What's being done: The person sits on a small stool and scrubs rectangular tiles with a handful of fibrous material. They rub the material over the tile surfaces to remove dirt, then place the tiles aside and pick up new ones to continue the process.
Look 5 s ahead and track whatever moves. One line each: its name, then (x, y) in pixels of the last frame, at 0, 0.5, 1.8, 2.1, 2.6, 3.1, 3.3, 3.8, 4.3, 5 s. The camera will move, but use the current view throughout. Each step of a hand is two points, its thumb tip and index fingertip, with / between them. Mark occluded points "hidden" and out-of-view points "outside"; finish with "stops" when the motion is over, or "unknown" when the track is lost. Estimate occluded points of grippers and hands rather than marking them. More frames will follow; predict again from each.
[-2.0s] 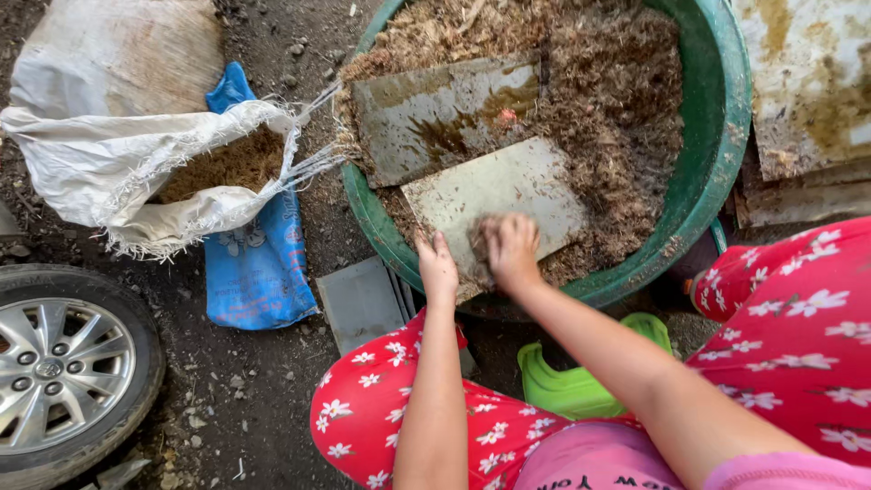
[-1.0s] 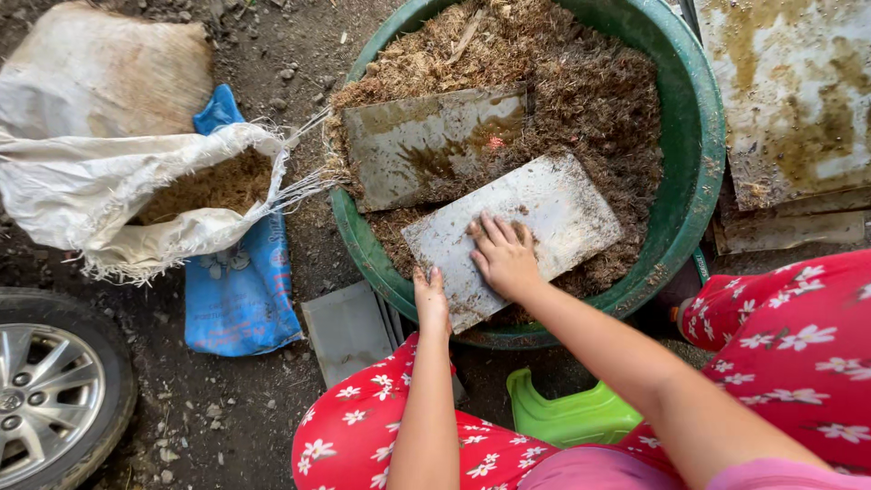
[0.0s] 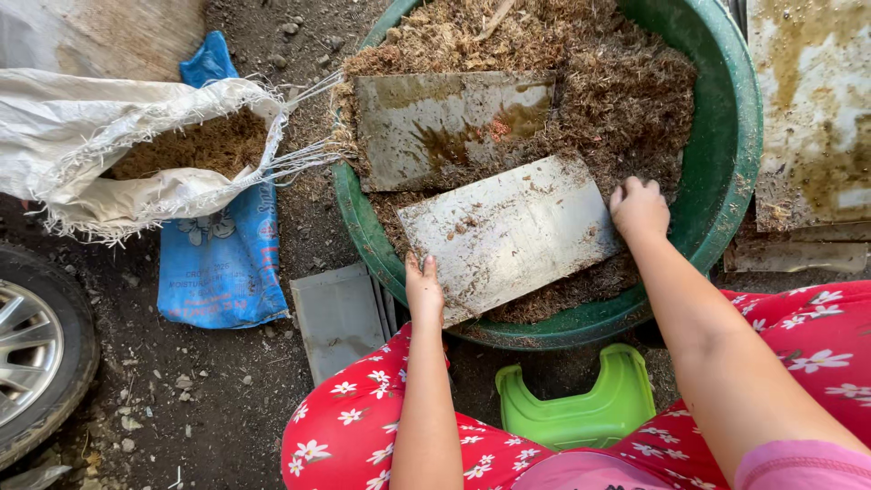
rectangular gray metal tile: (509, 237) (520, 236) (513, 233) (515, 224) (512, 227) (521, 231) (522, 228) (485, 219) (529, 212) (517, 213)
handful of brown fibrous material: (637, 191) (489, 230) (620, 199) (592, 224) (571, 225) (651, 191) (657, 193) (630, 207) (623, 209) (620, 214)
left hand: (429, 256)/(412, 250) (435, 259)/(421, 251) (448, 249)/(429, 243) (452, 237)/(433, 230) (447, 248)/(431, 243) (446, 250)/(429, 246) (450, 247)/(435, 244) (428, 281)/(413, 273) (524, 254)/(524, 250) (448, 137)/(449, 141)
right hand: (615, 186)/(624, 184) (461, 227)/(458, 201) (598, 197)/(609, 176) (568, 225)/(586, 206) (549, 239)/(561, 213) (625, 199)/(623, 166) (634, 214)/(635, 182) (604, 237)/(621, 194) (600, 253)/(595, 195) (601, 259)/(594, 204)

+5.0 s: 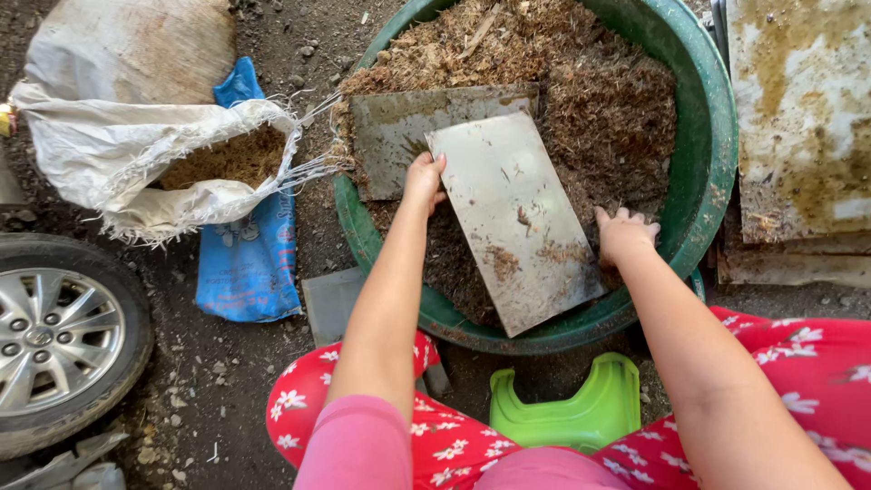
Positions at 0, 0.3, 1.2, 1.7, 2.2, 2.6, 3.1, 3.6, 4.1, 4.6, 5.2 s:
rectangular gray metal tile: (514, 220) (439, 149) (513, 234) (502, 248) (471, 246) (471, 249) (490, 245) (508, 242) (499, 226) (499, 234) (466, 174)
handful of brown fibrous material: (626, 220) (615, 221) (482, 226) (618, 197) (519, 243) (580, 219) (444, 215) (637, 194) (461, 214) (601, 176) (599, 229)
left hand: (445, 148)/(448, 152) (366, 179)/(355, 161) (442, 260)/(444, 268) (437, 262)/(436, 270) (395, 258)/(398, 264) (395, 259)/(393, 260) (416, 258)/(410, 257) (433, 265)/(428, 267) (434, 233)/(428, 233) (443, 245)/(435, 247) (397, 197)/(391, 195)
right hand: (605, 266)/(601, 211) (601, 245)/(602, 216) (458, 248)/(463, 218) (595, 190)/(599, 171) (505, 251)/(506, 245) (568, 228)/(567, 207) (450, 216)/(443, 207) (619, 188)/(629, 183) (447, 211)/(441, 192) (580, 161)/(584, 146) (571, 245)/(599, 209)

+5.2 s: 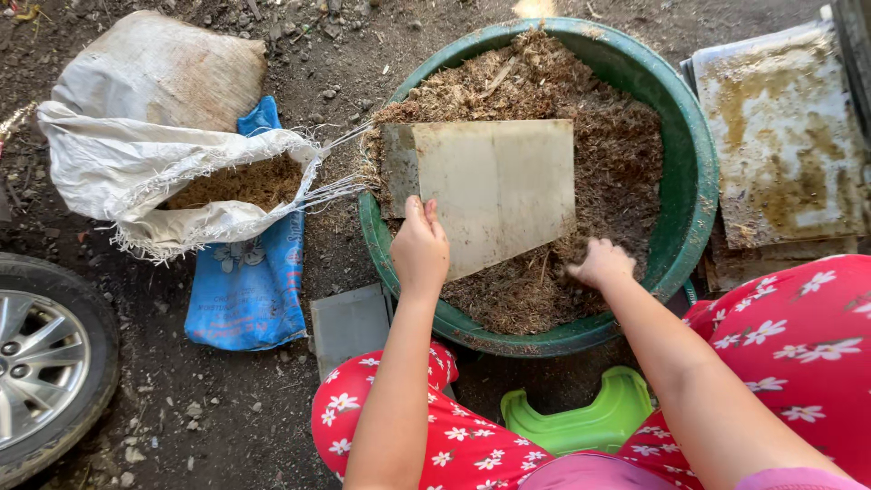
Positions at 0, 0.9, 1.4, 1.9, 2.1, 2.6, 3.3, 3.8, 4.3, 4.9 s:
rectangular gray metal tile: (494, 191) (480, 239) (459, 213) (547, 179) (526, 213) (478, 226) (471, 247) (512, 254) (508, 282) (515, 267)
handful of brown fibrous material: (593, 259) (579, 253) (595, 246) (594, 253) (595, 259) (595, 256) (616, 203) (492, 258) (586, 236) (473, 224)
left hand: (431, 208)/(423, 208) (419, 248)/(412, 252) (404, 225)/(397, 223) (506, 195)/(499, 190) (494, 201)/(501, 195) (412, 220)/(406, 198) (433, 269)/(429, 249) (464, 294)/(458, 273) (448, 307)/(459, 310) (466, 286)/(453, 282)
right hand: (569, 272)/(592, 241) (555, 255)/(554, 238) (581, 262)/(579, 240) (565, 294)/(574, 241) (563, 299)/(569, 244) (583, 286)/(571, 251) (599, 226)/(612, 193) (468, 281)/(475, 247) (566, 247)/(565, 235) (476, 232)/(482, 229)

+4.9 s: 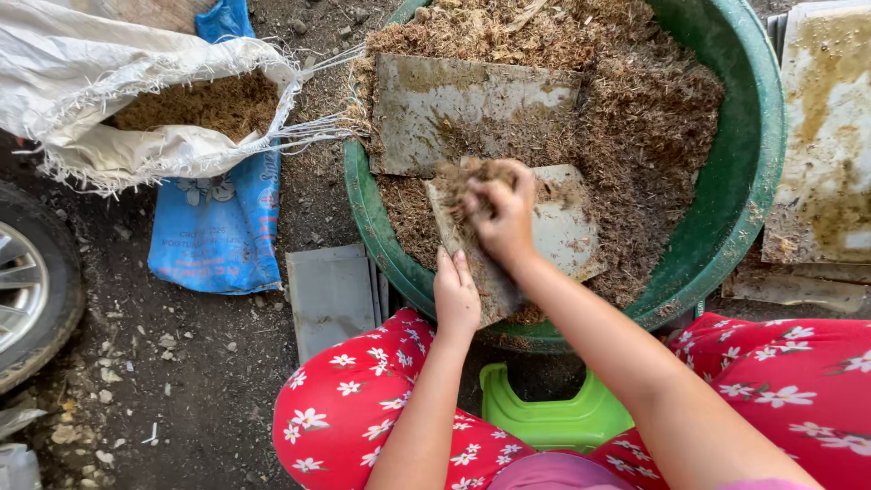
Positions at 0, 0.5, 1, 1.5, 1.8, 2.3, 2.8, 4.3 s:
rectangular gray metal tile: (517, 238) (516, 247) (512, 227) (511, 226) (522, 227) (525, 220) (530, 226) (520, 223)
handful of brown fibrous material: (476, 185) (604, 198) (516, 259) (608, 241) (516, 228) (511, 243) (476, 135) (490, 214)
left hand: (459, 255)/(446, 245) (467, 265)/(455, 256) (455, 240)/(442, 232) (454, 229)/(443, 217) (458, 226)/(446, 194) (466, 215)/(455, 185) (477, 214)/(459, 185) (451, 222)/(429, 189)
right hand: (478, 195)/(486, 191) (588, 196)/(597, 197) (509, 257)/(518, 253) (594, 242)/(605, 233) (508, 231)/(520, 223) (494, 242)/(493, 229) (469, 157)/(469, 145) (489, 230)/(483, 216)

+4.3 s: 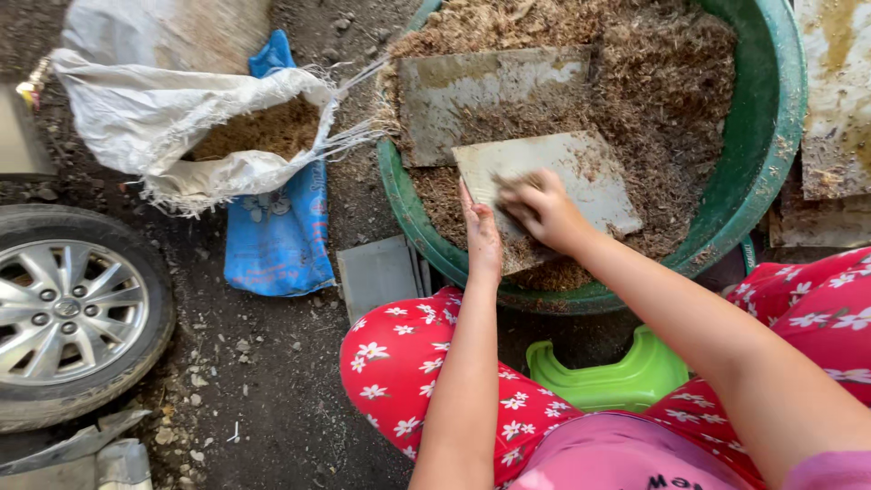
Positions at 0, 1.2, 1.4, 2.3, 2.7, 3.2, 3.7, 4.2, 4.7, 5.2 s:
handful of brown fibrous material: (517, 193) (552, 230) (517, 237) (624, 117) (650, 123) (679, 130) (530, 140) (506, 146) (581, 218) (556, 229)
left hand: (479, 203)/(458, 178) (472, 183)/(466, 175) (471, 186)/(467, 180) (473, 187)/(464, 182) (481, 203)/(471, 195) (481, 198)/(476, 186) (484, 184)/(483, 162) (489, 185)/(493, 157) (477, 196)/(486, 170) (479, 186)/(484, 162)
right hand: (518, 209)/(511, 196) (549, 245)/(535, 240) (535, 254)/(522, 247) (671, 98)/(677, 88) (668, 68)/(647, 14) (661, 154)/(674, 111) (515, 156)/(513, 140) (497, 163)/(492, 153) (560, 222)/(559, 215) (537, 247)/(534, 237)

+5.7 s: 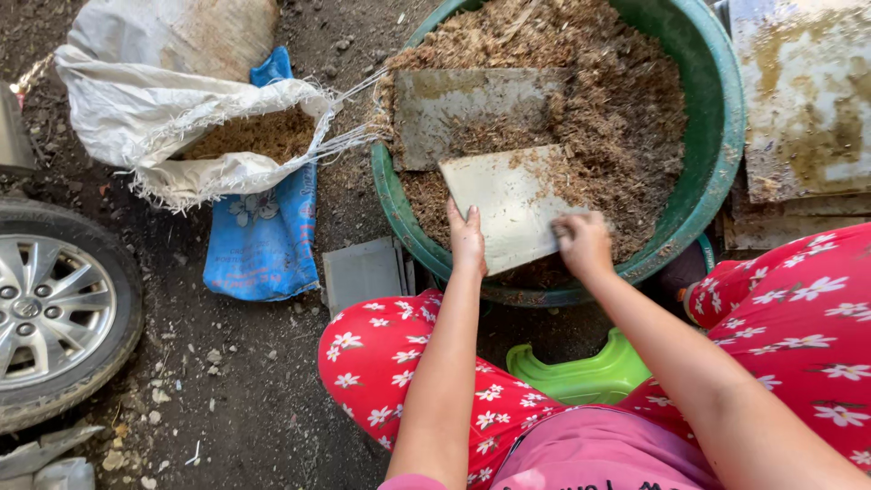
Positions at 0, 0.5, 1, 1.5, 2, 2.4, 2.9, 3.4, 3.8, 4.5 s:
rectangular gray metal tile: (514, 207) (515, 245) (515, 260) (524, 260) (521, 257) (524, 244) (518, 257) (522, 265) (524, 255) (486, 222)
handful of brown fibrous material: (572, 229) (513, 233) (596, 186) (489, 250) (628, 211) (590, 243) (605, 204) (515, 230) (639, 195) (536, 224)
left hand: (474, 204)/(454, 188) (454, 261)/(438, 246) (451, 286)/(439, 274) (442, 289)/(438, 289) (450, 282)/(448, 281) (452, 266)/(448, 266) (448, 281)/(447, 281) (450, 291)/(448, 291) (450, 284)/(447, 283) (428, 264)/(424, 264)
right hand: (549, 229)/(546, 226) (500, 239)/(501, 219) (582, 195)/(579, 176) (482, 251)/(476, 235) (611, 212)/(615, 203) (569, 247)/(581, 223) (583, 223)/(575, 207) (504, 229)/(501, 209) (624, 209)/(616, 188) (515, 244)/(516, 223)

